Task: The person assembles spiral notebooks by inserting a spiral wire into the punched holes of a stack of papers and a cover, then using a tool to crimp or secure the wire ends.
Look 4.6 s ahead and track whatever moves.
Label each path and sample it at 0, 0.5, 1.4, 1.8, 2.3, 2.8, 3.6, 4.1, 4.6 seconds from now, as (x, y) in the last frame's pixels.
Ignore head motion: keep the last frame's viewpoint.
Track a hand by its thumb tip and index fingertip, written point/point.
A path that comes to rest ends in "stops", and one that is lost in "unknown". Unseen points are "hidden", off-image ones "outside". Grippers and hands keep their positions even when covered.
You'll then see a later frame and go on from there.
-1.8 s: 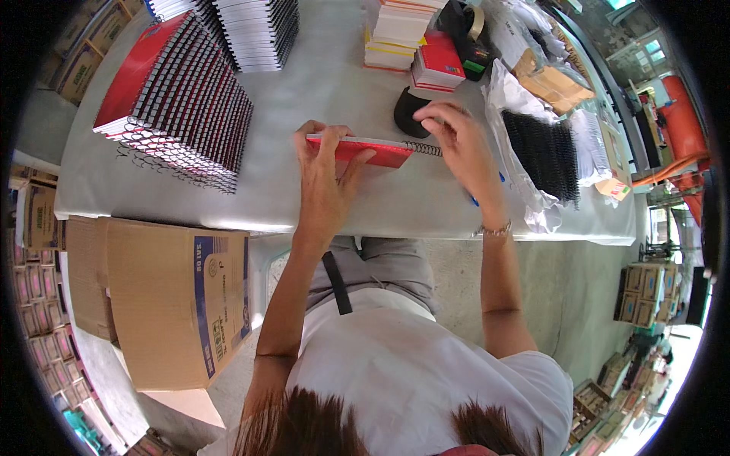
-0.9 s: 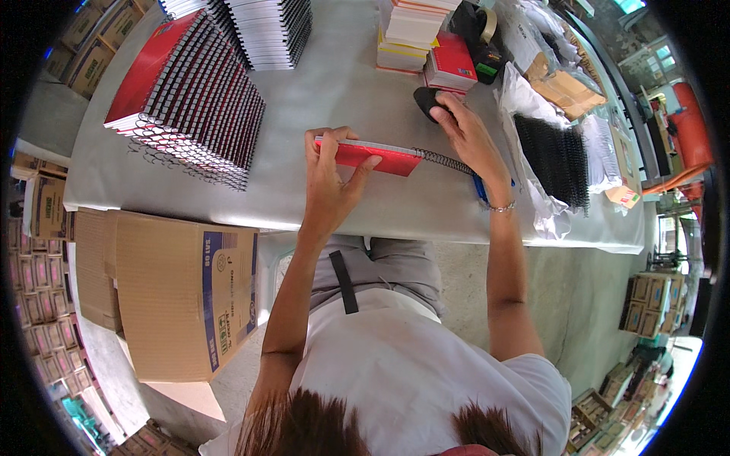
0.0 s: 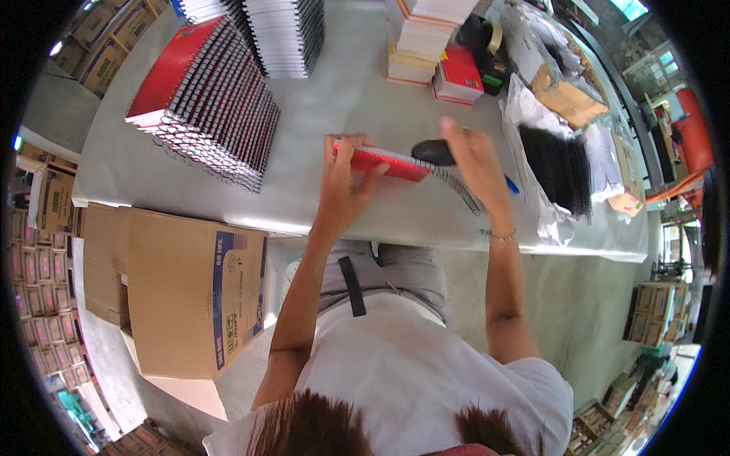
black curved rubber pad: (437, 152) (455, 151) (429, 150) (408, 153) (403, 147) (398, 139) (377, 142) (443, 126) (443, 126)
blue-handled cutting pliers: (502, 185) (502, 185) (502, 185) (502, 185) (502, 185) (502, 185) (502, 185) (485, 172) (414, 206)
black spiral wire: (453, 184) (449, 175) (422, 164) (410, 167) (404, 164) (392, 157) (379, 154) (405, 151) (389, 147)
left hand: (386, 163)/(369, 139) (388, 168)/(372, 143) (382, 170)/(353, 131) (382, 169)/(353, 132) (383, 171)/(354, 133) (379, 172)/(352, 132) (379, 170)/(355, 129) (365, 160)/(359, 147) (362, 165)/(356, 152)
right hand: (456, 125)/(457, 153) (451, 120)/(462, 146) (419, 121)/(438, 135) (411, 122)/(426, 138) (398, 113)/(416, 132) (386, 113)/(410, 131) (373, 122)/(384, 132) (479, 178)/(489, 158) (403, 205)/(414, 171)

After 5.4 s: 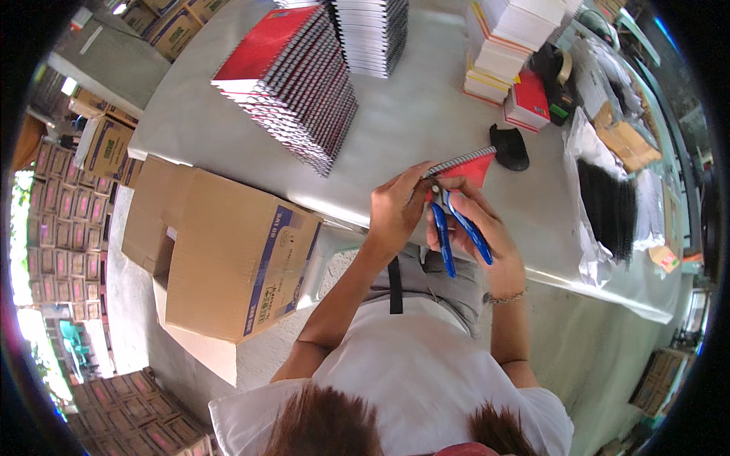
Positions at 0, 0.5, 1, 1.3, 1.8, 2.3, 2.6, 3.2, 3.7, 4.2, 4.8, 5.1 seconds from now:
red-covered notebook: (461, 174) (248, 21) (262, 41) stops
red-covered notebook: (532, 95) (532, 95) (532, 95) (532, 95) (552, 97) (497, 142) (458, 171) (450, 169) stops
blue-handled cutting pliers: (452, 223) (534, 205) stops
black spiral wire: (460, 160) (203, 22) (241, 32) hidden hidden hidden hidden hidden hidden hidden hidden hidden
black spiral wire: hidden hidden hidden hidden hidden hidden hidden hidden (530, 184) (512, 192) (514, 193) (502, 188)
left hand: (423, 184)/(429, 162) (201, 33)/(198, 37) (212, 57)/(218, 58) (206, 58)/(213, 55) (425, 120)/(427, 110) (470, 147)/(469, 128) (472, 190)/(465, 167) (490, 194)/(467, 168) stops
right hand: (456, 197)/(440, 189) (533, 189)/(538, 177) (543, 124)/(556, 114) (538, 103)/(546, 108) (559, 115)/(566, 117) (597, 174)/(599, 168) (582, 183)/(590, 175) (603, 173)/(601, 158) (521, 189)/(521, 173) (502, 198)/(504, 184) (503, 197)/(505, 184) (499, 198)/(500, 189)

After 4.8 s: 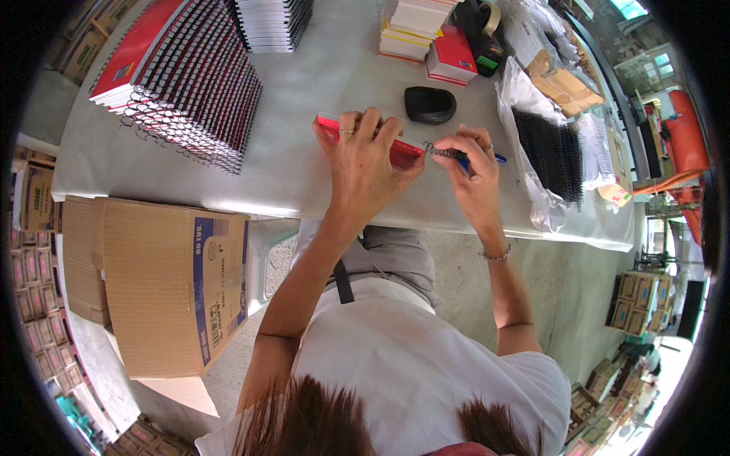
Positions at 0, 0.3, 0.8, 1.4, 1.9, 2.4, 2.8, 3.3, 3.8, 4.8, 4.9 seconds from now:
black curved rubber pad: (430, 105) (430, 105) (430, 105) (436, 100) (449, 98) (443, 133) (417, 141) (433, 140) (418, 135) (400, 125) (409, 130)
black spiral wire: (448, 153) (435, 149) (435, 137) (450, 175) (450, 169) (441, 162) (426, 161) (435, 158) (415, 155) (401, 143) (410, 149)
left hand: (416, 159)/(398, 139) (415, 158)/(396, 135) (383, 139)/(378, 115) (374, 147)/(359, 124) (399, 155)/(350, 113) (397, 161)/(343, 118) (393, 157)/(342, 116) (397, 159)/(346, 118) (392, 158)/(344, 120) (387, 153)/(345, 118) (384, 154)/(343, 120)
right hand: (437, 159)/(437, 145) (432, 160)/(431, 151) (428, 140)/(435, 140) (454, 122)/(452, 108) (450, 119)/(462, 107) (472, 106)/(457, 132) (428, 108)/(433, 126) (443, 108)/(442, 123) (429, 116)/(428, 118) (412, 99)/(418, 115) (408, 91)/(413, 105)

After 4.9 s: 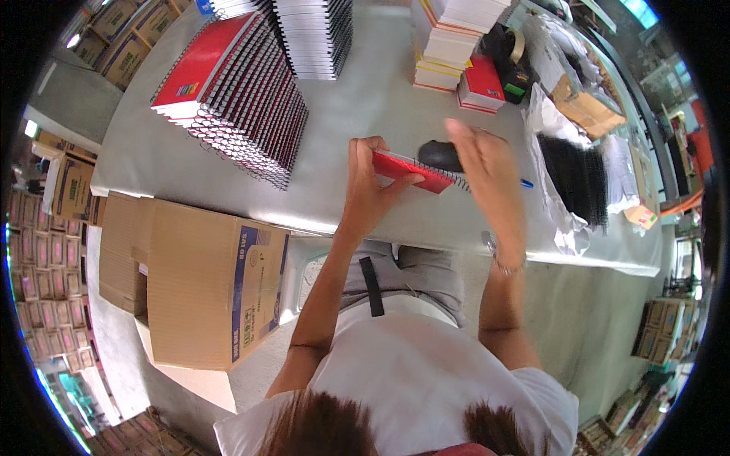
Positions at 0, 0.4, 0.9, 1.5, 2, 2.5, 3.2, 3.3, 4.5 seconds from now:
black curved rubber pad: (441, 156) (438, 139) (415, 146) (424, 129) (412, 143) (407, 142) (418, 136) (419, 132) (400, 138)
black spiral wire: (443, 173) (432, 163) (420, 159) (424, 150) (411, 151) (405, 150) stops
left hand: (420, 178)/(384, 146) (416, 172)/(379, 142) (409, 171)/(375, 143) (394, 159)/(378, 145) (389, 154)/(380, 143) (389, 154)/(385, 147) (387, 159)/(383, 150) stops
right hand: (440, 121)/(446, 134) (437, 119)/(446, 142) (412, 121)/(433, 143) (421, 101)/(419, 99) (401, 115)/(422, 127) (394, 117)/(420, 136) (403, 106)/(425, 134) (404, 106)/(425, 134) (387, 115)/(411, 132)

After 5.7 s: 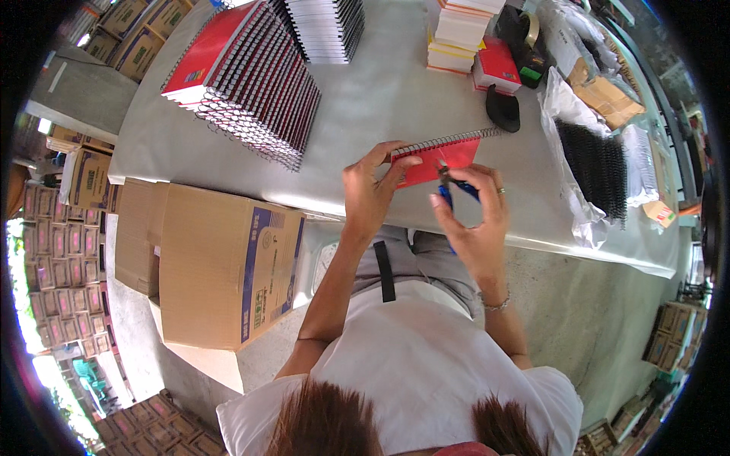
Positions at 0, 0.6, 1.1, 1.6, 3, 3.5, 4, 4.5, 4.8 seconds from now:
red-covered notebook: (436, 161) (445, 161) (441, 158) (182, 9) (205, 47) stops
red-covered notebook: (498, 62) (498, 62) (498, 62) (498, 62) (498, 62) (500, 68) (465, 117) (423, 142) (420, 149)
blue-handled cutting pliers: (451, 186) (412, 201) (429, 207) (508, 166) (514, 164) stops
left hand: (405, 158)/(405, 146) (401, 171)/(408, 156) (400, 170)/(405, 146) (99, 20)/outside outside (443, 118)/(458, 106) (457, 108)/(460, 98) (426, 157)/(431, 140) (461, 172)/(438, 146)
right hand: (438, 197)/(454, 170) (409, 204)/(420, 181) (440, 185)/(431, 181) (506, 158)/(509, 148) (504, 90)/(502, 66) (514, 99)/(511, 89) (498, 174)/(489, 151) (565, 142)/(571, 128) (566, 148)/(571, 129)

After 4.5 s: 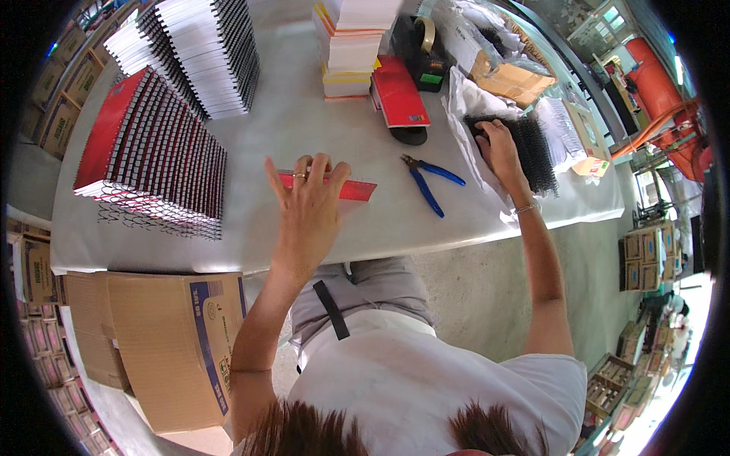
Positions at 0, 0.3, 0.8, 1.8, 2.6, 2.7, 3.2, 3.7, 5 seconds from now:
black curved rubber pad: (408, 133) (408, 133) (408, 133) (408, 133) (408, 133) (408, 133) (400, 125) (405, 122) (378, 174)
black spiral wire: hidden hidden hidden (403, 176) (396, 177) (389, 179) (407, 182) (404, 198) (408, 209)
left hand: (337, 195)/(338, 177) (375, 200)/(346, 181) (377, 191)/(345, 177) (380, 194)/(346, 178) (374, 190)/(345, 174) (371, 190)/(346, 174) (373, 190)/(344, 174) (365, 201)/(342, 178) (363, 198)/(323, 170)
right hand: (477, 135)/(479, 120) (478, 141)/(480, 121) (480, 141)/(479, 119) (399, 184)/(391, 168) (390, 182)/(388, 174) (389, 180)/(389, 176) (415, 130)/(406, 115) (414, 146)/(414, 126) (384, 154)/(400, 166)

